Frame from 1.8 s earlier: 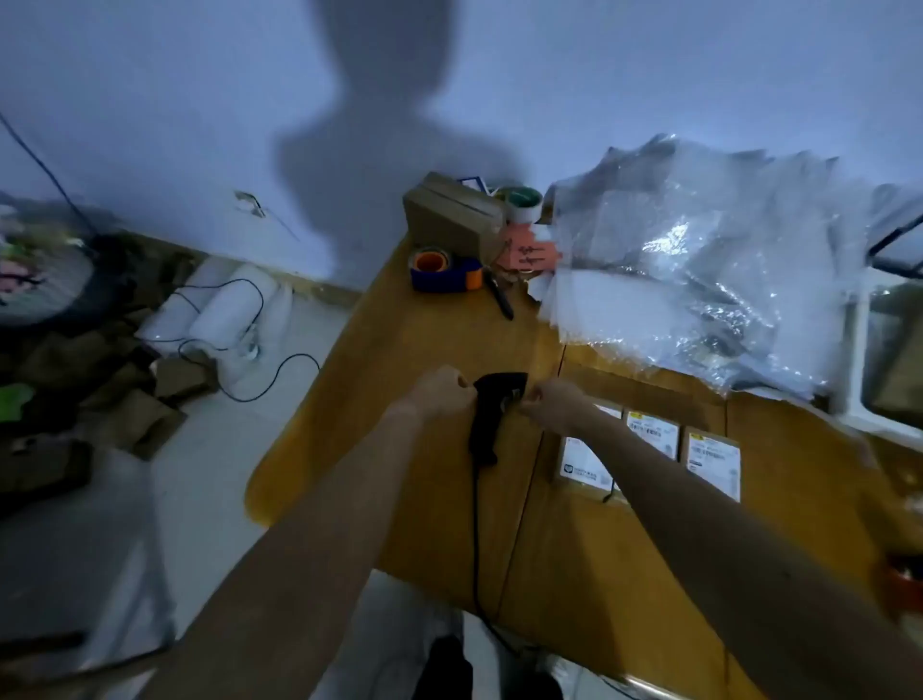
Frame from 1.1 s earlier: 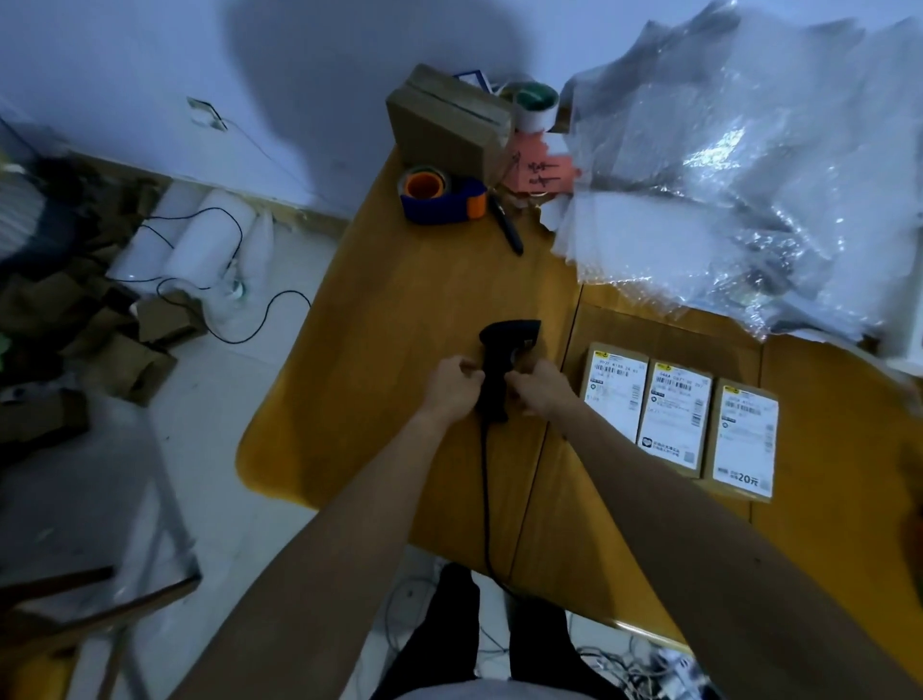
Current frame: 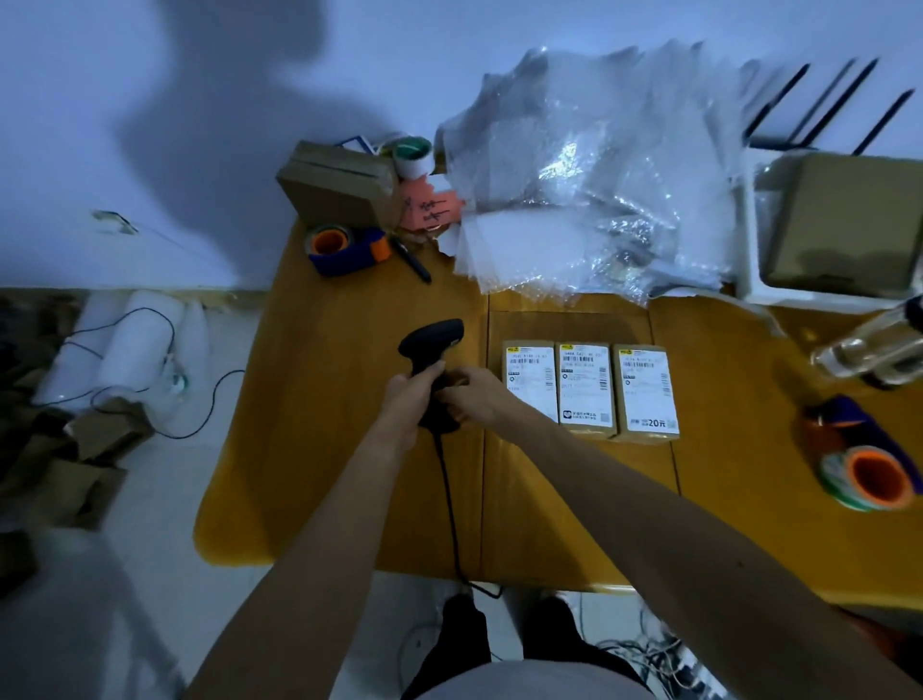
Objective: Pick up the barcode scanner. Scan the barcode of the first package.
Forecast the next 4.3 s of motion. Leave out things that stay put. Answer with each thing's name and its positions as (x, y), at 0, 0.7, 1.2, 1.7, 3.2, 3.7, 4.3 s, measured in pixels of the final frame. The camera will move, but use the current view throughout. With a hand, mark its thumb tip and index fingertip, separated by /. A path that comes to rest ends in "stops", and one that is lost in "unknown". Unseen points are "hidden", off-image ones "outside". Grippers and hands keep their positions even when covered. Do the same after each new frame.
black corded barcode scanner: (430, 365) (450, 372) (472, 398) (464, 400) (456, 393) (515, 386) (507, 410)
small cardboard package with white label: (529, 380) (529, 380) (529, 380) (523, 390) (518, 363) (583, 356) (598, 401)
left hand: (443, 363)/(439, 375) (481, 384)/(484, 390) (500, 412)/(488, 404) (490, 412)/(481, 405) (484, 405)/(481, 399) (540, 396)/(537, 395) (537, 422)/(532, 417)
right hand: (440, 392)/(438, 393) (500, 394)/(497, 402) (547, 408)/(549, 396) (542, 405)/(544, 398) (530, 411)/(542, 379) (574, 384)/(593, 363) (574, 430)/(593, 409)

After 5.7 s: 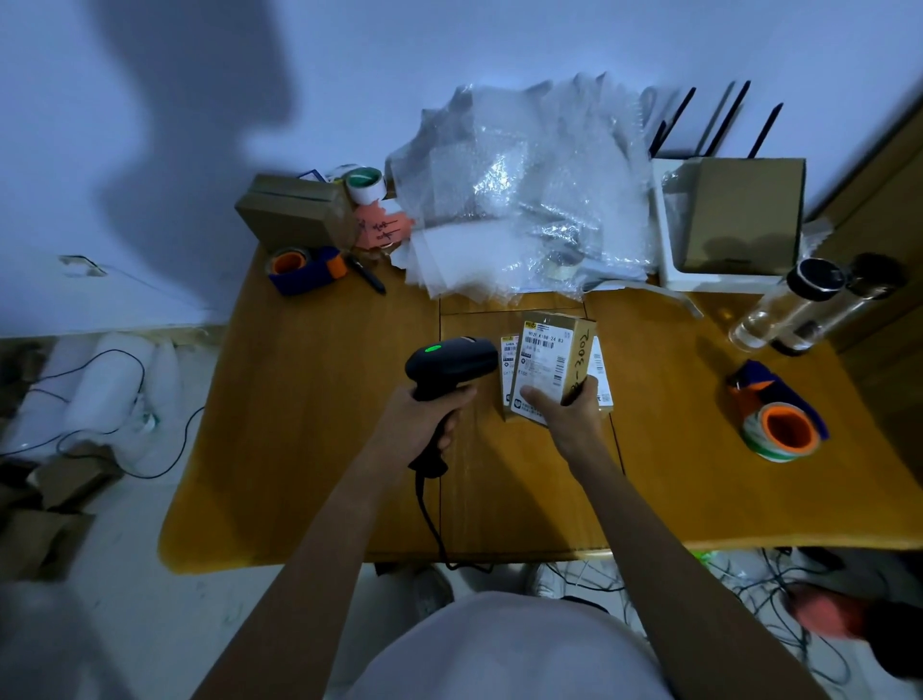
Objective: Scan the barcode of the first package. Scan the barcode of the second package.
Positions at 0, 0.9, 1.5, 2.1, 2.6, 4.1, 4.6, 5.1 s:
black corded barcode scanner: (438, 387) (437, 387) (407, 388) (390, 390) (383, 390) (410, 384) stops
small cardboard package with white label: (549, 368) (539, 368) (484, 366) (453, 382) (459, 377) (466, 390) stops
left hand: (475, 394)/(465, 410) (472, 394)/(461, 411) (443, 391)/(435, 406) (425, 391)/(419, 406) (418, 391)/(411, 404) (444, 388)/(439, 398) stops
right hand: (526, 390)/(561, 376) (520, 387)/(549, 378) (483, 398)/(488, 386) (453, 393)/(459, 400) (457, 390)/(458, 397) (514, 388)/(546, 355) (510, 389)/(553, 360) (505, 387)/(552, 358)

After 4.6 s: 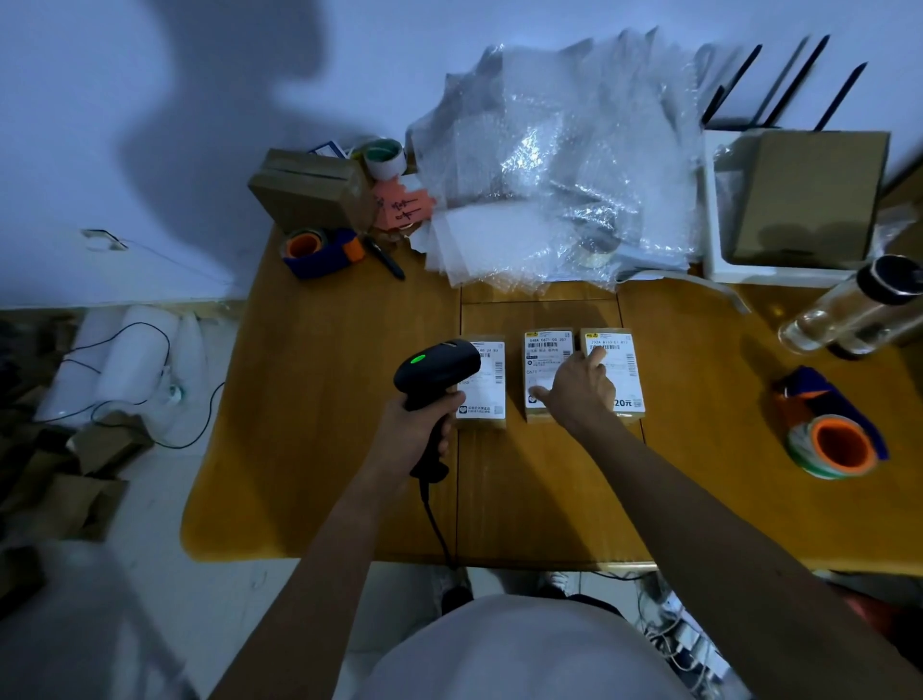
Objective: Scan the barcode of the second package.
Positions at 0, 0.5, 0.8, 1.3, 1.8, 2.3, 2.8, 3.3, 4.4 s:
black corded barcode scanner: (427, 391) (428, 392) (426, 392) (418, 396) (428, 402) (441, 402) (462, 393) (470, 374) (475, 384)
small cardboard package with white label: (548, 371) (546, 370) (536, 369) (524, 367) (523, 371) (552, 367) (596, 358) (618, 354) (612, 362)
left hand: (464, 399)/(458, 407) (464, 400)/(456, 409) (460, 402)/(452, 412) (453, 404)/(446, 413) (462, 410)/(452, 421) (475, 410)/(467, 417) (502, 404)/(488, 413) (517, 386)/(504, 396) (520, 398)/(505, 411)
right hand: (533, 390)/(581, 360) (528, 389)/(580, 358) (521, 388)/(573, 354) (513, 388)/(569, 350) (514, 392)/(561, 368) (547, 381)/(573, 376) (581, 367)/(609, 347) (594, 357)/(621, 333) (589, 360)/(603, 338)

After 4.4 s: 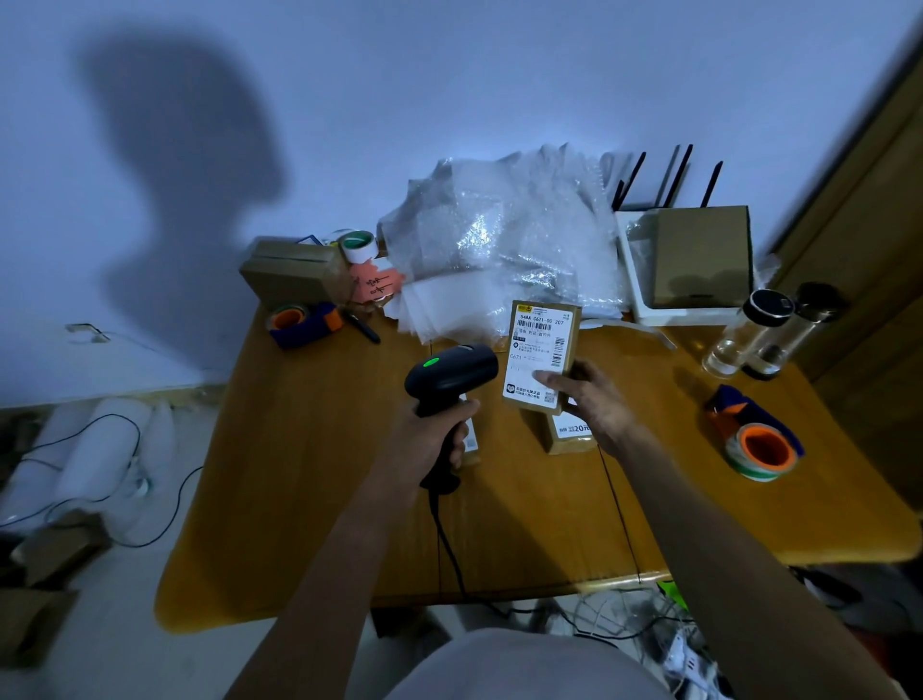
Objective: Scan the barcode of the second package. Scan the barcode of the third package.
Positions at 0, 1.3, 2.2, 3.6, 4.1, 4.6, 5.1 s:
black corded barcode scanner: (441, 397) (404, 400) (385, 426) (401, 413) (426, 407) stops
small cardboard package with white label: (539, 357) (508, 385) (501, 414) stops
small cardboard package with label marked 20: (570, 423) (570, 423) (570, 423) (570, 423) (567, 404) stops
left hand: (479, 406)/(468, 417) (442, 402)/(435, 415) (421, 426)/(414, 440) (435, 416)/(426, 432) (459, 410)/(447, 421) stops
right hand: (537, 380)/(548, 365) (510, 401)/(521, 403) (507, 431)/(506, 435) (512, 440)/(511, 440) (550, 419)/(561, 410) (558, 418)/(610, 403) (549, 419)/(594, 413)

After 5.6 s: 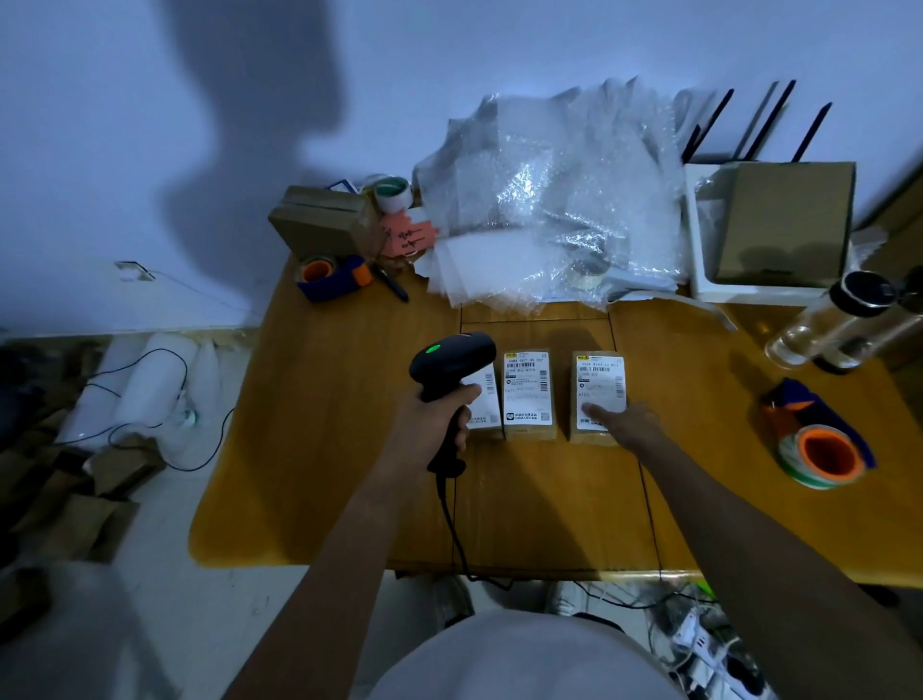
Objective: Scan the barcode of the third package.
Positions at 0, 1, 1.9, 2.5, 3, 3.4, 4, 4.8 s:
black corded barcode scanner: (444, 385) (442, 354) (459, 351) (465, 374) (465, 376) (463, 372) (457, 379) (438, 388)
small cardboard package with label marked 20: (598, 394) (612, 386) (600, 298) (599, 334) (591, 334) (591, 338) (603, 370) (598, 394)
left hand: (480, 392)/(471, 400) (483, 361)/(468, 378) (504, 366)/(496, 380) (507, 385)/(500, 404) (506, 388)/(492, 405) (502, 386)/(495, 397) (495, 390)/(486, 400) (477, 394)/(466, 409)
right hand: (579, 409)/(607, 421) (589, 407)/(605, 413) (572, 335)/(617, 301) (574, 362)/(615, 336) (567, 362)/(607, 336) (565, 365)/(600, 343) (593, 397)/(616, 393) (596, 411)/(622, 417)

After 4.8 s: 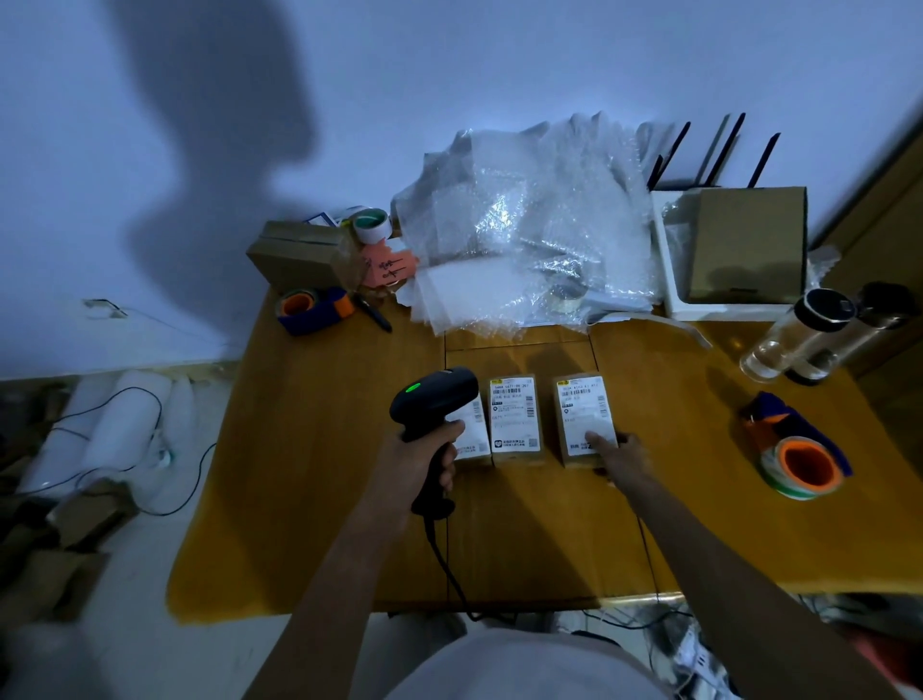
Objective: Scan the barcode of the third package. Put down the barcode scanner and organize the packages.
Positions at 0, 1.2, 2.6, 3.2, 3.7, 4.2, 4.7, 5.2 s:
black corded barcode scanner: (427, 423) (409, 433) (392, 426) (354, 375) (367, 395) (385, 411) stops
left hand: (466, 427)/(456, 442) (449, 436)/(440, 453) (427, 430)/(424, 438) (377, 378)/(386, 372) (382, 391)/(381, 411) (383, 427)/(376, 424) (384, 431)/(378, 430) (389, 436)/(380, 446)
right hand: (583, 434)/(609, 438) (475, 452)/(468, 415) (463, 448)/(465, 422) (392, 405)/(387, 421) (382, 412)/(381, 408) (382, 435)/(399, 427) (386, 442)/(397, 431) (388, 441)/(392, 439)

